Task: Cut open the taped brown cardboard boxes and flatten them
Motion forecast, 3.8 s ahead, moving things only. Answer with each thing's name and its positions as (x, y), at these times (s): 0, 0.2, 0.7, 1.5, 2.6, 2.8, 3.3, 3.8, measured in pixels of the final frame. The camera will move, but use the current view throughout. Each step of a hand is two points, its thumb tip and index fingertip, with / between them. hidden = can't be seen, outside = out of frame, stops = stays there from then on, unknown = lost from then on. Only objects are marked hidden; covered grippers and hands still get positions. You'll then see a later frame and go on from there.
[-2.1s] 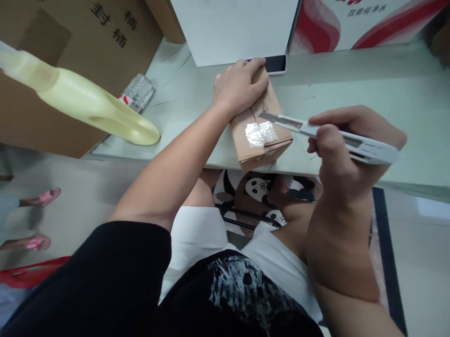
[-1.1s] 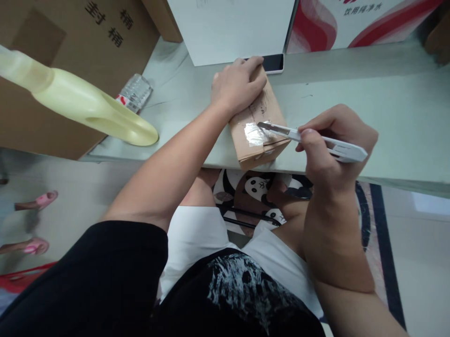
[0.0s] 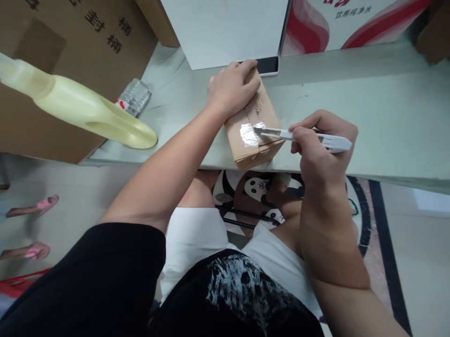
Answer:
white utility knife: (304, 138) (311, 138) (304, 140) (317, 143) (310, 126) stops
small brown cardboard box: (252, 120) (253, 120) (252, 120) (251, 121) (243, 118) (228, 113) (253, 120) (253, 120)
left hand: (253, 79)/(257, 65) (253, 79)/(257, 65) (253, 79)/(258, 65) (251, 88)/(257, 65) (243, 161)/(215, 117) (196, 130)/(196, 130) (215, 152)/(202, 140) (220, 155)/(212, 131)
right hand: (293, 131)/(291, 139) (302, 131)/(299, 139) (296, 133)/(293, 142) (305, 135)/(301, 145) (274, 141)/(273, 133) (269, 150)/(266, 142) (262, 147)/(270, 125) (268, 144)/(276, 114)

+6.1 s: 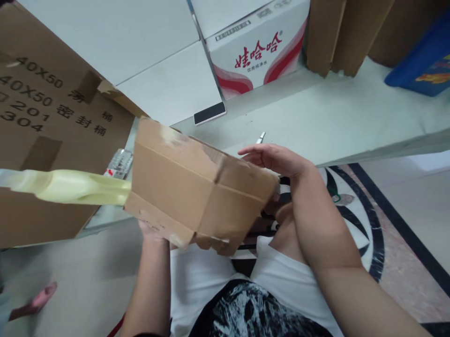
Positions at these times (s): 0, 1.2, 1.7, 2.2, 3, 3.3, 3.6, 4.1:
small brown cardboard box: (200, 192) outside (370, 9) stops
small brown cardboard box: (121, 98) (121, 98) (121, 98) (121, 98) (121, 98) (134, 115) (145, 115) (209, 161)
left hand: (137, 197)/(151, 190) (228, 230)/(224, 231) (229, 230)/(226, 231) (205, 191)/(195, 196) (159, 161)/(150, 171) (152, 166)/(144, 176) (136, 167)/(133, 178) (122, 164)/(132, 157)
right hand: (256, 149)/(236, 156) (438, 107)/(408, 133) (417, 5)/outside unknown

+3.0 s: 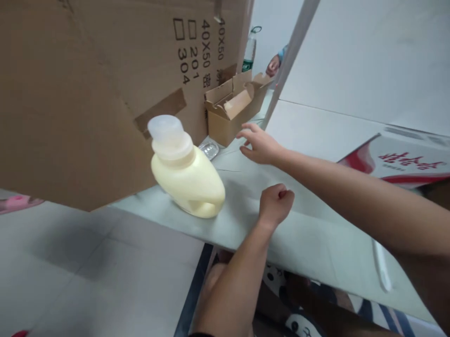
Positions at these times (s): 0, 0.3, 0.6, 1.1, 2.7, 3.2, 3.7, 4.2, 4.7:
white utility knife: (381, 264) (381, 264) (381, 264) (381, 264) (381, 264) (381, 264) (378, 246) outside (436, 321)
small brown cardboard box: (229, 110) (226, 113) (238, 121) (324, 218) (391, 207) (413, 229) (401, 226) (410, 224) (416, 225)
left hand: (287, 194)/(279, 201) (274, 193)/(265, 200) (262, 184)/(257, 197) (258, 174)/(261, 169) unknown
right hand: (243, 149)/(236, 140) (223, 134)/(221, 129) (251, 137)/(247, 135) (426, 289)/(396, 276) (378, 265)/(379, 228) (401, 257)/(372, 222) (376, 246)/(375, 236) outside (418, 283)/(418, 290)

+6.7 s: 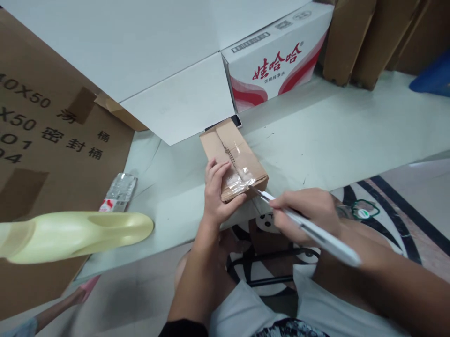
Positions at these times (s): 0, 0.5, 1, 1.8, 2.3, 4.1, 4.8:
white utility knife: (309, 228) (288, 178) (279, 184) (283, 223) (283, 219) (260, 191) (260, 191)
small brown cardboard box: (233, 159) (222, 161) (222, 161) (237, 156) (239, 156) (220, 161) (231, 162)
left hand: (246, 197)/(231, 165) (226, 196)/(210, 163) (217, 185)/(217, 170) (237, 189)/(245, 180) (237, 189)/(246, 185) unknown
right hand: (280, 207)/(277, 215) (268, 175)/(265, 164) (261, 180)/(257, 170) (255, 200)/(248, 198) (251, 199)/(246, 198) (251, 183)/(257, 150) (258, 173)/(275, 142)

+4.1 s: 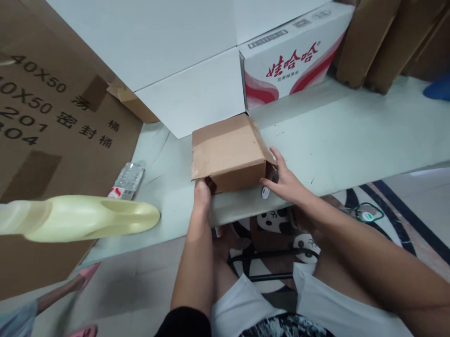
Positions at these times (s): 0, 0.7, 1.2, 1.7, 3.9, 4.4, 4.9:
small brown cardboard box: (231, 154) (244, 156) (244, 172) (220, 162) (396, 38) stops
right hand: (261, 178)/(267, 146) (268, 168)/(287, 139) (294, 156)/(284, 152) (281, 154)/(292, 139) (374, 79)/(400, 49) unknown

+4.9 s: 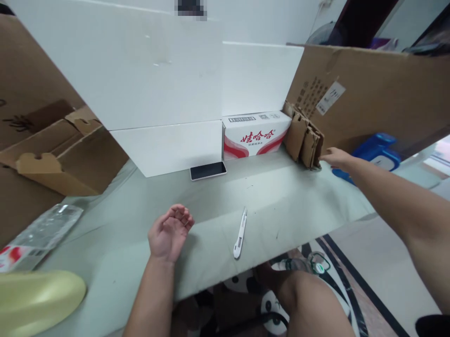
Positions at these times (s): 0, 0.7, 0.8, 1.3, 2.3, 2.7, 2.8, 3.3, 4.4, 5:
small brown cardboard box: (74, 161) (74, 161) (74, 161) (74, 161) (88, 166) (144, 202) (183, 220) (201, 233) (186, 202) (208, 215)
left hand: (169, 213)/(178, 210) (143, 223)/(155, 220) (137, 224)/(150, 221) (104, 235)/(116, 233) (67, 256)/(81, 252) (50, 271)/(50, 270) (70, 254)/(72, 240) (163, 216)/(158, 206) (146, 217)/(174, 214) (149, 227)/(157, 205)
right hand: (316, 151)/(321, 147) (214, 180)/(210, 175) (213, 179)/(211, 174) (155, 207)/(142, 198) (92, 176)/(86, 155) (158, 203)/(163, 180) (207, 219)/(212, 199) (231, 249)/(226, 227) (224, 291)/(210, 254) (227, 267)/(214, 251)

